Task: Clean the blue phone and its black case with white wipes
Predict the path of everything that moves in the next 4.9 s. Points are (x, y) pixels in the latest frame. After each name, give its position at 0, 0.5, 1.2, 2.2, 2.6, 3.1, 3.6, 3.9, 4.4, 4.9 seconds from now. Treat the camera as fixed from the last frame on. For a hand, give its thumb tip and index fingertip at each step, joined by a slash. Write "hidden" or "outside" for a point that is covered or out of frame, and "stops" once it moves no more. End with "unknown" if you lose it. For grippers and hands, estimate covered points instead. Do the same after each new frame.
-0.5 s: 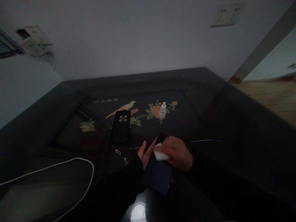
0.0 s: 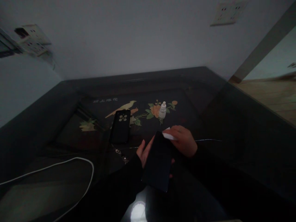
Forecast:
blue smartphone: (159, 162) (159, 160) (155, 156) (158, 160) (158, 156) (159, 156) (160, 154) (159, 162) stops
white wipe: (169, 135) (173, 131) (166, 150) (175, 133) (158, 174) (151, 196) (149, 184) (163, 131) (157, 153) (160, 144)
right hand: (168, 139)/(163, 136) (171, 134)/(165, 131) (166, 153)/(159, 151) (170, 135)/(165, 133) (158, 168)/(151, 165) (151, 183)/(144, 180) (150, 174)/(143, 172) (161, 134)/(156, 132) (156, 155)/(150, 151) (159, 144)/(153, 142)

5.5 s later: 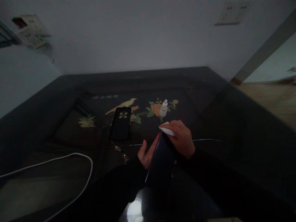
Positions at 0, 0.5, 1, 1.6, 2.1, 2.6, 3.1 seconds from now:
blue smartphone: (161, 159) (159, 160) (161, 151) (159, 151) (158, 152) (156, 150) (156, 153)
white wipe: (166, 129) (160, 145) (152, 173) (155, 167) (150, 194) (154, 190) (177, 127)
left hand: (146, 139)/(162, 135) (146, 139)/(160, 136) (145, 137)/(159, 134) (142, 135)/(156, 131) (142, 136)/(155, 131) (139, 134)/(152, 129) (141, 135)/(153, 129)
right hand: (164, 133)/(158, 129) (162, 140)/(155, 138) (155, 159)/(149, 157) (157, 160)/(151, 157) (150, 180)/(145, 177) (153, 177)/(147, 175) (173, 126)/(169, 124)

